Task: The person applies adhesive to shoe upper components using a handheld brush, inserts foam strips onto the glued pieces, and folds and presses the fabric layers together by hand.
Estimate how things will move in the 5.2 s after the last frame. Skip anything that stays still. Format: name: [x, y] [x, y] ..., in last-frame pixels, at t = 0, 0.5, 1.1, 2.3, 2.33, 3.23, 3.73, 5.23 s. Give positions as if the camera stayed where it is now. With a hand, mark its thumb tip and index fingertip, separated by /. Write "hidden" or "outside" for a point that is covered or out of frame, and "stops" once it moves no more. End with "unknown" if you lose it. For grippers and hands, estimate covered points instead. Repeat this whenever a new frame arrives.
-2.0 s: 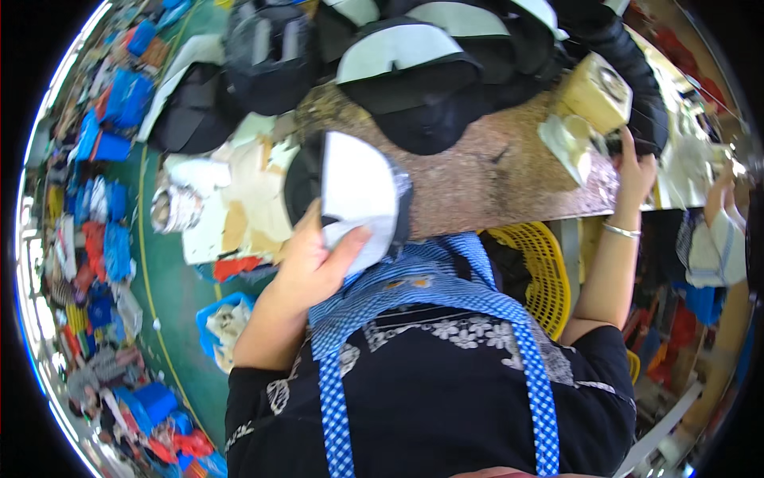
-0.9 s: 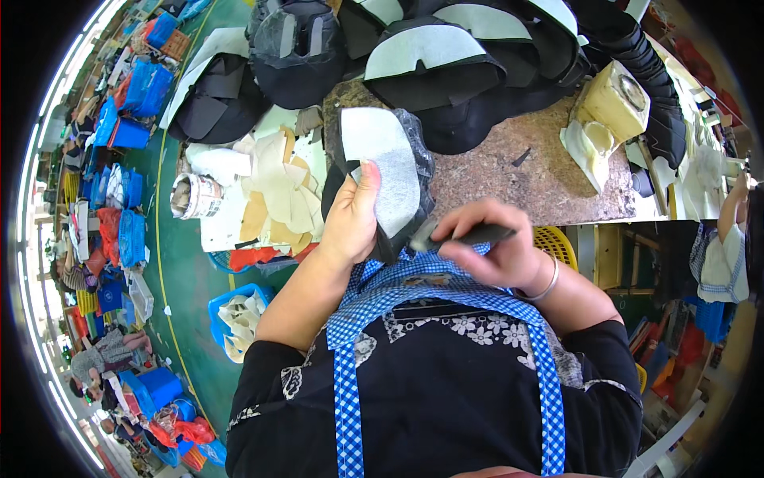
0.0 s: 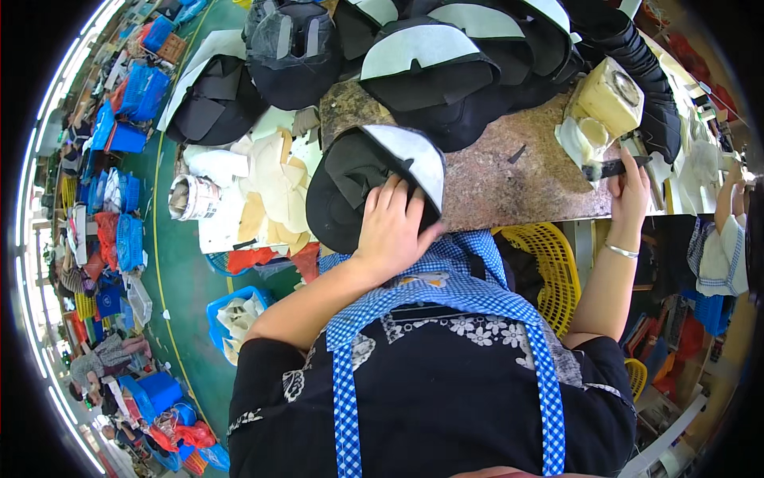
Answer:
black-handled glue brush: [616, 167] [444, 215] [466, 167] [500, 149] [500, 152] [621, 135] [471, 164] [602, 127]
black shoe upper with white heel lining: [375, 185] [377, 182] [371, 198] [215, 52] stops
black shoe upper with white heel lining: [212, 96] [212, 96] [212, 96] [211, 106] [209, 110] [412, 227] [416, 220] [408, 225]
left hand: [440, 230]/[423, 190] [330, 170]/[359, 149] [319, 195]/[342, 171] [174, 116]/[182, 106] [171, 116]/[181, 106] [348, 226]/[384, 224] [374, 245]/[388, 240] [352, 236]/[373, 219]
right hand: [624, 150]/[621, 149] [426, 232]/[439, 204] [463, 162]/[472, 155] [512, 133]/[515, 135] [513, 136]/[517, 137] [613, 124]/[628, 138] [480, 144]/[482, 145] [609, 115]/[605, 122]

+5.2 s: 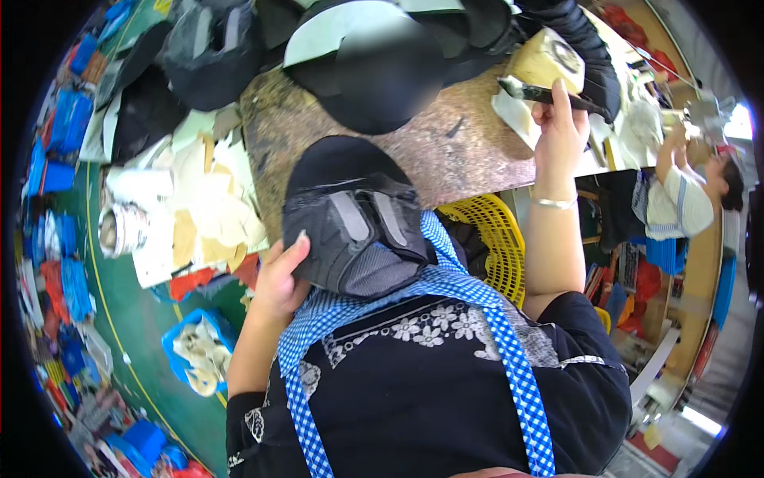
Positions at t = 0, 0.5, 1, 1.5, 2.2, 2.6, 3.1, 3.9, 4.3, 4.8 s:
black-handled glue brush: [549, 97] [569, 130] [375, 239] [549, 112] [469, 127] [433, 156] [451, 172] [454, 130] [361, 242] [469, 109]
black shoe upper with white heel lining: [353, 217] [294, 175] [304, 166] [332, 139] [325, 192] [320, 187] [321, 175] [328, 185] [312, 186] [268, 192]
left hand: [294, 239]/[314, 217] [285, 215]/[306, 188] [298, 191]/[332, 178] [367, 219]/[349, 168] [337, 200]/[349, 179] [312, 179]/[330, 160] [314, 168]/[318, 141] [284, 201]/[314, 165] [261, 186]/[295, 153] [260, 226]/[242, 183]
right hand: [557, 85]/[552, 92] [569, 109]/[565, 114] [373, 233]/[381, 212] [549, 105]/[548, 111] [474, 123]/[477, 118] [408, 185]/[422, 171] [457, 168]/[462, 165] [470, 136]/[474, 130] [348, 234]/[366, 213] [483, 99]/[479, 103]

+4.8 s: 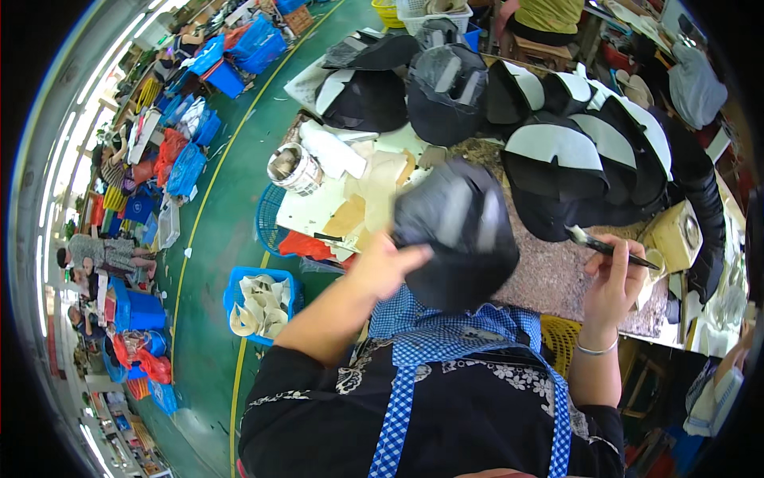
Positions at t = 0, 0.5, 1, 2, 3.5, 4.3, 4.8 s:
black-handled glue brush: [609, 249] [596, 257] [596, 261] [675, 273] [556, 227] [563, 256] [523, 270]
black shoe upper with white heel lining: [456, 233] [362, 66] [423, 94] stops
black shoe upper with white heel lining: [362, 100] [362, 100] [347, 124] [490, 265] [481, 268] stops
left hand: [430, 252]/[431, 213] [354, 89]/[352, 92] [325, 105]/[318, 111] [419, 309]/[438, 294] [445, 303]/[443, 296] [435, 287]/[437, 296] [436, 286]/[439, 288]
right hand: [621, 245]/[617, 247] [608, 249]/[607, 254] [607, 253]/[606, 258] [670, 261]/[675, 276] [529, 230]/[546, 224] [549, 256]/[562, 249] [505, 272]/[523, 269]

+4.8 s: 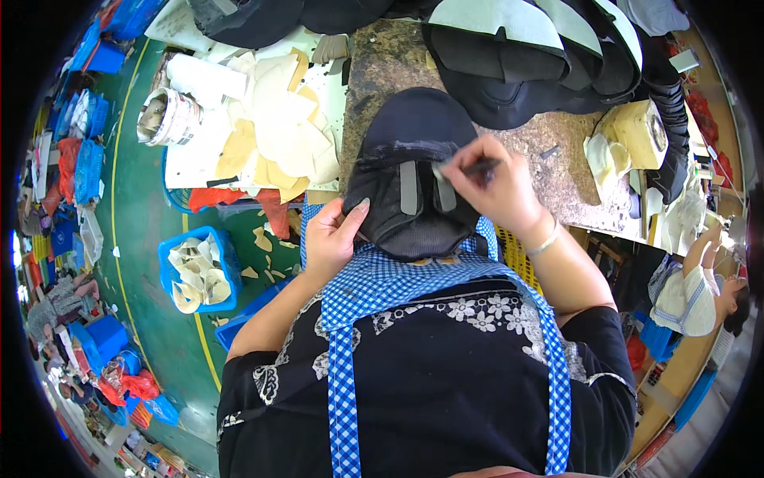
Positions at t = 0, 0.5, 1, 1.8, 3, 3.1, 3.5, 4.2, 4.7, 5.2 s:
black-handled glue brush: [470, 170] [479, 193] [636, 169] [469, 209] [554, 165] [522, 205] [518, 212] [637, 183] [538, 204] [503, 206]
black shoe upper with white heel lining: [415, 174] [416, 169] [345, 99] [390, 118] [419, 152] [408, 139] [411, 141] [409, 132] [450, 148] [432, 150]
left hand: [363, 203]/[368, 205] [362, 203]/[361, 204] [330, 171]/[309, 117] [396, 129]/[408, 128] [448, 159]/[452, 151] [439, 136]/[448, 133] [432, 111]/[449, 116] [432, 207]/[438, 162] [434, 119]/[465, 120] [394, 102]/[442, 106]
right hand: [448, 175]/[471, 168] [479, 192]/[483, 187] [634, 158]/[639, 172] [459, 212]/[472, 195] [548, 175]/[560, 168] [506, 201]/[527, 193] [512, 199]/[529, 192] [643, 171]/[637, 181] [520, 201]/[543, 181] [493, 188]/[517, 176]

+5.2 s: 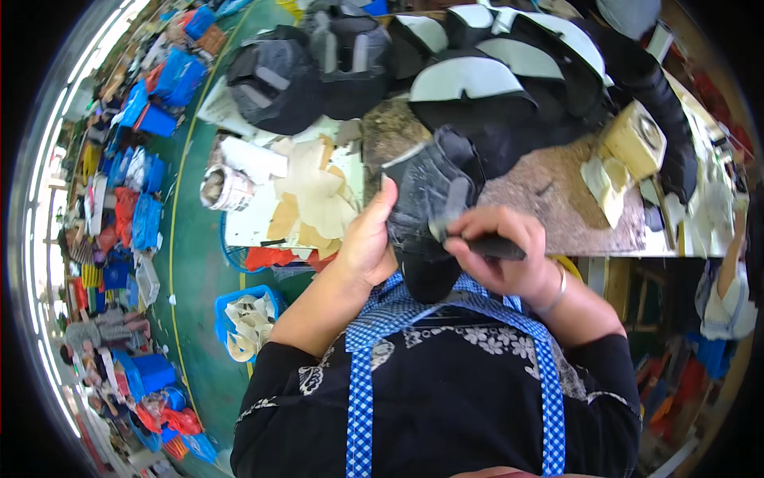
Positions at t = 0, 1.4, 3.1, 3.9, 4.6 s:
black-handled glue brush: [480, 244] [525, 253] [489, 153] [605, 182] [664, 206]
black shoe upper with white heel lining: [432, 209] [281, 137] stops
black shoe upper with white heel lining: [473, 105] [430, 204] [437, 236] [421, 216] [417, 187]
left hand: [390, 176]/[434, 172] [376, 184]/[405, 174] [406, 261]/[411, 259] [400, 255]/[408, 252] [407, 215]/[418, 197]
right hand: [470, 231]/[487, 217] [538, 231]/[527, 210] [473, 156]/[484, 153] [434, 257]/[445, 248] [657, 179]/[654, 188]

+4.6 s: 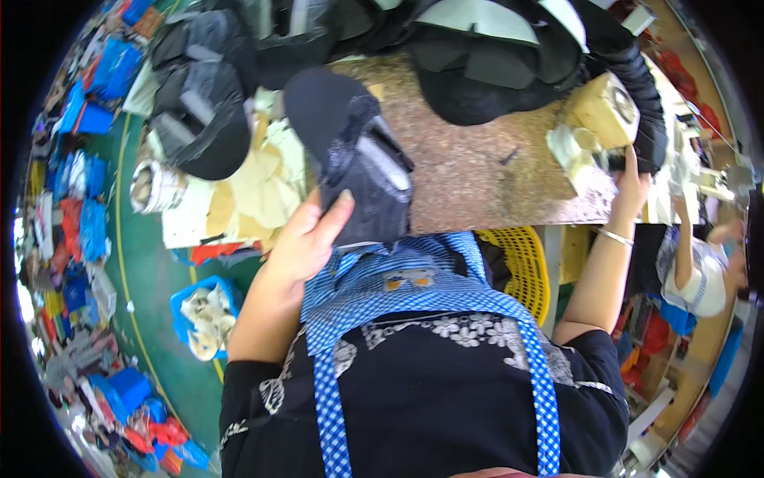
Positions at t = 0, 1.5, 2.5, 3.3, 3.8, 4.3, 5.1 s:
black-handled glue brush: [625, 167] [505, 211] [506, 123] [618, 164] [533, 167] [500, 175] hidden
black shoe upper with white heel lining: [355, 161] [395, 151] [374, 160] [395, 129] [400, 146] [391, 189] [215, 98]
left hand: [346, 197]/[357, 174] [388, 163]/[399, 134] [354, 153]/[358, 111] [380, 182]/[382, 158] [361, 138]/[401, 122] [342, 160]/[393, 143] [244, 131]/[206, 125]
right hand: [619, 141]/[614, 150] [486, 204]/[506, 191] [508, 130]/[513, 129] [619, 145]/[615, 151] [477, 196]/[496, 166] [490, 178]/[498, 171] [426, 17]/[453, 3]

